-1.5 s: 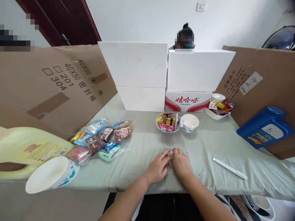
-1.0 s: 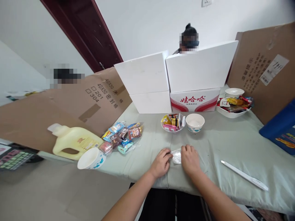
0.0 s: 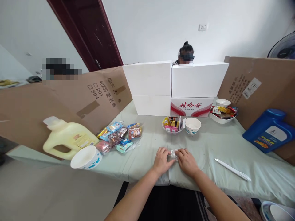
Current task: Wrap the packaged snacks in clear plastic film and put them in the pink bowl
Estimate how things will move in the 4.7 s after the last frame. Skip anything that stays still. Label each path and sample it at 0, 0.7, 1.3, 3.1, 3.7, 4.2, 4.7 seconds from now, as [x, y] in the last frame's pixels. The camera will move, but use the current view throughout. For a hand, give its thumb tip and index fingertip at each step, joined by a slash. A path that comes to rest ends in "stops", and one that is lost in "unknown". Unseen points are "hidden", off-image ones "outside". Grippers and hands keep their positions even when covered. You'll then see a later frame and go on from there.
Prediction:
white utility knife: [233, 170] [233, 170] [233, 170] hidden [188, 162] [208, 164] [218, 169]
blue and red snack packets: [135, 132] [135, 132] [135, 132] [144, 135] [172, 164] stops
clear plastic film sheet: [135, 132] [135, 132] [135, 132] [145, 135] [172, 162] [173, 159] [174, 160]
left hand: [174, 160]/[173, 155] [171, 162]/[173, 161] [173, 161]/[175, 161] [143, 139]/[146, 133] [167, 173]/[172, 170] [166, 169]/[167, 161] [163, 156]/[165, 157]
right hand: [178, 157]/[175, 153] [177, 158]/[173, 152] [189, 154]/[187, 149] unknown

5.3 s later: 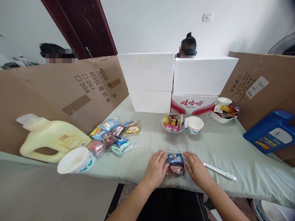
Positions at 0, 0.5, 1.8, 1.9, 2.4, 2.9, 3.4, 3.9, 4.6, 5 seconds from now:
blue and red snack packets: [175, 165] [177, 164] [169, 165] [166, 159] [160, 140] [178, 122] [174, 121] stops
clear plastic film sheet: [175, 163] [180, 172] [176, 170] [173, 170] [168, 164] [169, 168] [175, 169] [174, 168] [171, 164] [169, 160]
left hand: [167, 165]/[170, 157] [169, 177]/[176, 173] [166, 172]/[170, 157] [163, 165]/[167, 154] [160, 148]/[163, 135] [175, 123]/[181, 119] [173, 174]/[173, 165] [171, 157]/[170, 151] [170, 151]/[170, 141] [151, 160]/[153, 151]
right hand: [186, 163]/[181, 157] [187, 200]/[187, 195] [184, 164]/[178, 158] [184, 163]/[178, 158] [183, 163]/[178, 159] [183, 163]/[179, 159] [177, 167]/[177, 153] [176, 162]/[177, 149] [174, 151]/[175, 142] [187, 168]/[183, 155]

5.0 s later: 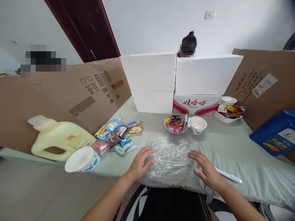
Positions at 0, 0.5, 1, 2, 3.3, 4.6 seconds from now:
left hand: [154, 162]/[156, 152] [151, 179]/[153, 179] [152, 148]/[153, 143] [159, 150]/[162, 144] [155, 169]/[158, 159] [157, 152]/[158, 149]
right hand: [190, 170]/[186, 156] [198, 188]/[196, 189] [194, 152]/[197, 146] [194, 148]/[195, 143] [191, 176]/[189, 162] [195, 157]/[196, 153]

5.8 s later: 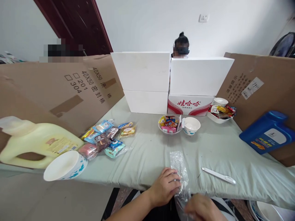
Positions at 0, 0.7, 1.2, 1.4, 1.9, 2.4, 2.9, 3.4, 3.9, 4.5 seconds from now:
clear plastic film sheet: [180, 178] [177, 169] [179, 170] [181, 170] [182, 169] [182, 170] [178, 163] [177, 160] [178, 159] [189, 145]
left hand: [178, 189]/[183, 184] [171, 162]/[176, 161] [176, 163]/[180, 163] [177, 164]/[183, 160] [178, 165]/[184, 160] [178, 167]/[184, 157] [173, 163]/[179, 149] [177, 164]/[178, 157] [177, 164]/[178, 154] [169, 159]/[173, 153]

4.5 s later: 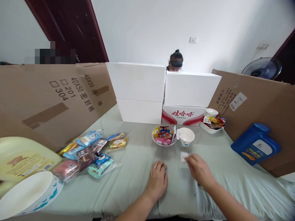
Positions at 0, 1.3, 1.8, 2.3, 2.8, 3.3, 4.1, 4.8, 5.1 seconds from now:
white utility knife: hidden hidden [179, 182] [207, 184] [216, 192] stops
clear plastic film sheet: [116, 137] [143, 146] [165, 180] [169, 180] [170, 183] [173, 183] [170, 177] [167, 181] [165, 183]
blue snack packet: [113, 137] [142, 145] [163, 178] [167, 179] [170, 181] [170, 184] [160, 183] [164, 184] [164, 184]
yellow snack packet: [119, 137] [144, 148] [166, 184] [170, 182] [171, 184] [173, 186] [171, 186] [171, 206] [181, 210]
left hand: [164, 174]/[168, 167] [140, 142]/[140, 140] [156, 168]/[160, 166] [168, 188]/[166, 173] [162, 183]/[164, 186] [163, 178]/[163, 177] [154, 182]/[159, 179] [162, 211]/[165, 203] [157, 208]/[156, 209]

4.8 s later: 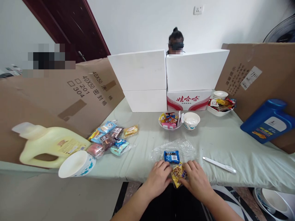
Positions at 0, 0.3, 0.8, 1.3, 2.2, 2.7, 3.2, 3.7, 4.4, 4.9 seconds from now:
clear plastic film sheet: [174, 157] [172, 158] [169, 163] [173, 162] [165, 161] [166, 159] [169, 164] [169, 165] [170, 168] [173, 169]
blue snack packet: [171, 157] [171, 157] [174, 159] [166, 164] [163, 126] [174, 113] [170, 112] stops
yellow snack packet: [178, 174] [186, 177] [182, 155] [179, 159] [168, 129] [174, 114] [171, 115] stops
left hand: [170, 178]/[173, 172] [166, 175]/[165, 176] [172, 161]/[174, 153] [164, 167]/[166, 156] [166, 132]/[165, 123] [171, 116]/[175, 112] [173, 137]/[174, 137] [162, 158]/[164, 153] [166, 158]/[168, 149] [150, 183]/[153, 168]
right hand: [181, 177]/[181, 169] [187, 184]/[184, 172] [183, 151]/[182, 150] [180, 157]/[178, 151] [184, 155]/[180, 154] [182, 156]/[179, 158] [181, 157]/[179, 157] [175, 167]/[171, 164] [171, 155]/[172, 144] [201, 191]/[195, 177]

